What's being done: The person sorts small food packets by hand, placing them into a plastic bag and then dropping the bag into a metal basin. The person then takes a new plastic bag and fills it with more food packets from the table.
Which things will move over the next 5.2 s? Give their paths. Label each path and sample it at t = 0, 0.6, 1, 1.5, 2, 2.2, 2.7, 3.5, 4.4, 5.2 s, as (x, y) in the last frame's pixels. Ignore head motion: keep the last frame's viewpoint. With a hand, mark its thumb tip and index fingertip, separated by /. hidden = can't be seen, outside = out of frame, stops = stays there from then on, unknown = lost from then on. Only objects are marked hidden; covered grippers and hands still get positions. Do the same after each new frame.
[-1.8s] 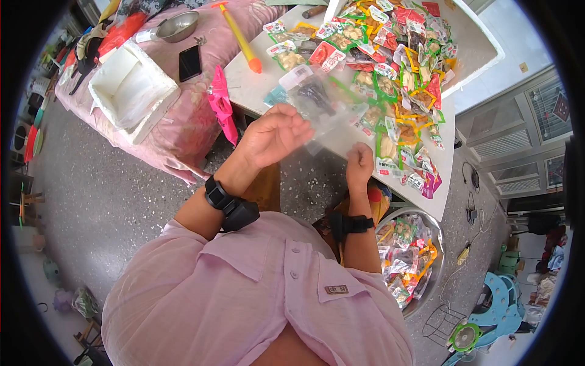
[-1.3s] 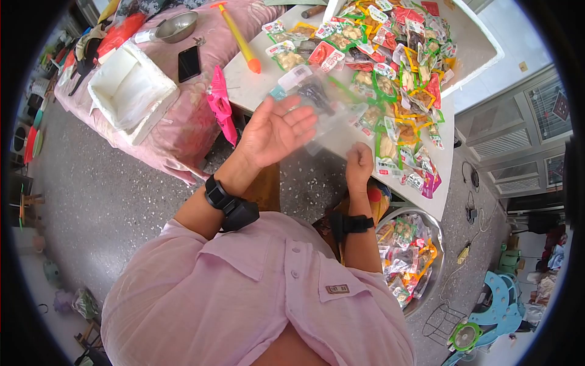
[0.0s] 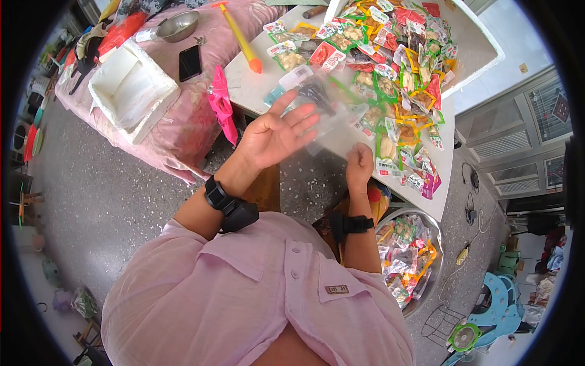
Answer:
left hand: (281, 123)/(298, 92) (285, 122)/(285, 118) (285, 120)/(284, 116) unknown
right hand: (353, 151)/(356, 145) (352, 151)/(356, 145) (352, 151)/(356, 144) (353, 151)/(356, 145) (352, 151)/(355, 145) (352, 151)/(355, 145) (353, 151)/(356, 145) (354, 149)/(356, 143) (354, 117)/(359, 114) (370, 118)/(370, 114)

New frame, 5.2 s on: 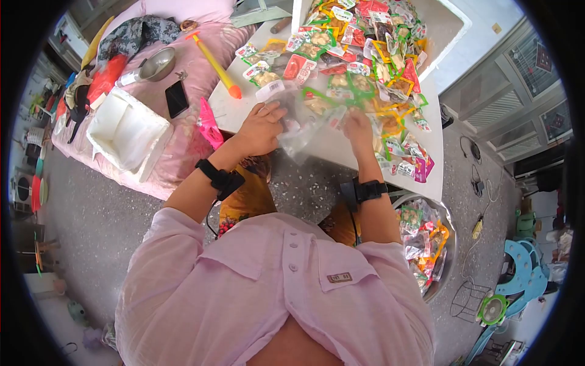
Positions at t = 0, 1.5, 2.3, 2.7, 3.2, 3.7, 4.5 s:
clear plastic bag: (289, 112) (284, 102) (279, 102) (278, 103) (280, 109) stops
dark food packet with white label: hidden hidden hidden (381, 85) (328, 140) (325, 161) (331, 157)
left hand: (273, 136)/(278, 130) (293, 133)/(293, 127) (291, 136)/(294, 127) (292, 133)/(294, 124) (319, 139)/(316, 127) (302, 158)/(315, 134) (293, 137)/(292, 131)
right hand: (347, 119)/(347, 115) (385, 97)/(386, 94) (379, 94)/(386, 92) (410, 84)/(409, 83) (340, 140)/(339, 135) (363, 156)/(368, 149) (361, 164)/(359, 161)

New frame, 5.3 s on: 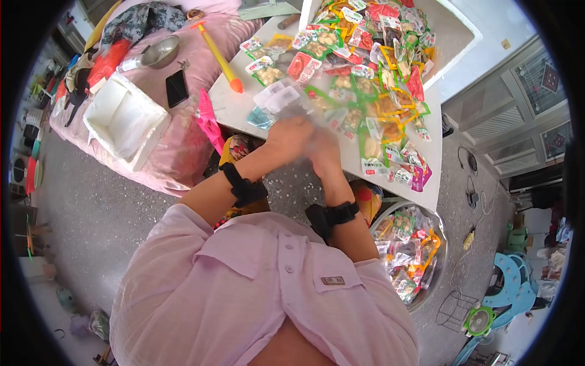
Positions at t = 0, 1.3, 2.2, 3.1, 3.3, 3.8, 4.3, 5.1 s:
clear plastic bag: (288, 105) (293, 104) (311, 99) (330, 139) (340, 136) (345, 140) (345, 139) (332, 176)
dark food packet with white label: (292, 106) (296, 101) (312, 91) (329, 148) (339, 143) (345, 146) (346, 146) (345, 184)
left hand: (305, 137)/(305, 133) (304, 146)/(310, 132) (298, 62)/(300, 63) (308, 113)/(308, 112) (313, 108)/(316, 105) (328, 121)/(337, 115) (328, 118)/(323, 113) (343, 173)/(344, 171)
right hand: (315, 130)/(311, 130) (311, 136)/(311, 129) (336, 112)/(350, 93) (366, 133)/(366, 135) (378, 127)/(378, 129) (377, 132)/(376, 132) (375, 134)/(376, 127) (346, 193)/(356, 176)

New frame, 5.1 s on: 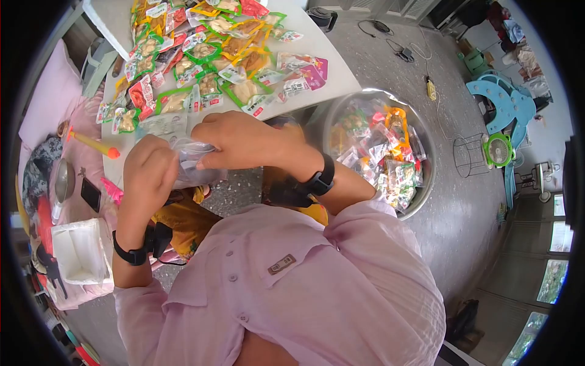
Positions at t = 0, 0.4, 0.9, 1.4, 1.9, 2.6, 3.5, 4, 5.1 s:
clear plastic bag: (192, 160) (229, 165) (413, 144) (401, 169) (378, 171) hidden hidden hidden hidden
dark food packet with white label: (192, 162) (235, 163) (410, 143) (398, 168) hidden hidden hidden hidden hidden
left hand: (177, 158)/(170, 157) (175, 162)/(166, 144) (187, 198)/(186, 191) (192, 197)/(190, 190) (190, 197)/(188, 192) (88, 239)/(83, 237) (94, 254)/(95, 254) (96, 256)/(89, 255) (73, 249)/(78, 250)
right hand: (204, 166)/(203, 142) (246, 158)/(258, 149) (421, 151)/(420, 157) (410, 177)/(409, 181) (395, 169)/(394, 171) (286, 139)/(285, 130) stops

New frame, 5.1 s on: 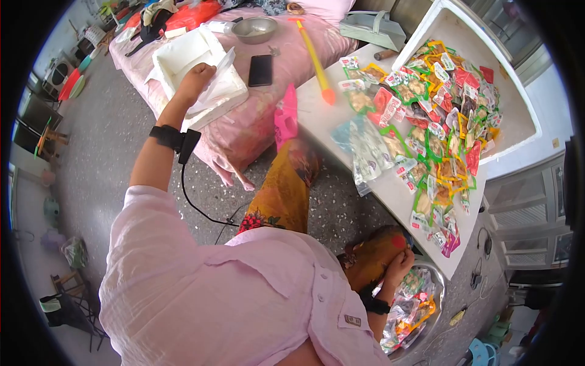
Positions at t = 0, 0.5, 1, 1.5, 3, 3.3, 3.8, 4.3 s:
clear plastic bag: (216, 81) (323, 172) (341, 185) (329, 180) (372, 148) (370, 144) (368, 145) (373, 150)
green-edged packet of pale food: (395, 146) (395, 146) (395, 146) (395, 146) (394, 141) (420, 159) (403, 185) (403, 178)
left hand: (215, 69)/(216, 76) (323, 183)/(319, 189) (332, 190)/(331, 194) (329, 205)/(334, 199) (370, 159)/(367, 156) (375, 159)/(373, 156) (380, 165)/(377, 163) (388, 174)/(385, 170)
right hand: (404, 254)/(407, 250) (347, 203)/(345, 197) (351, 201)/(345, 202) (340, 204)/(340, 204) (403, 163)/(407, 161) (434, 169)/(433, 171) (427, 199)/(427, 197) (416, 191)/(416, 190)

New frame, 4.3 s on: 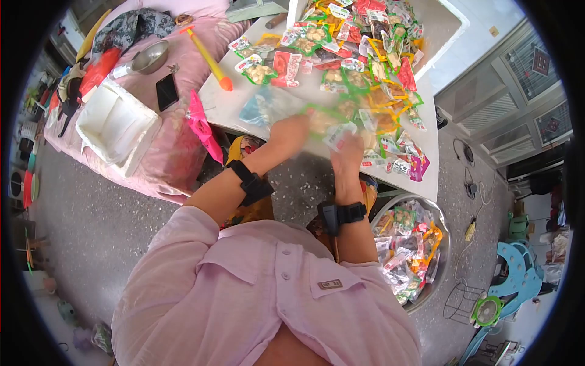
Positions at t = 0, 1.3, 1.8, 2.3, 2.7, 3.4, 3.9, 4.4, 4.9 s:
green-edged packet of pale food: (325, 124) (275, 100) stops
green-edged packet of pale food: (369, 142) (367, 143) (366, 141) (363, 143) (356, 149) (356, 152) (354, 150) (351, 138) (329, 139)
right hand: (347, 130)/(346, 129) (359, 167)/(372, 153) (357, 175)/(362, 163) (353, 172)/(353, 162) (350, 175)/(350, 169) (363, 170)/(361, 169) (370, 168)/(372, 158) (368, 155)/(368, 143) (346, 146)/(344, 133)

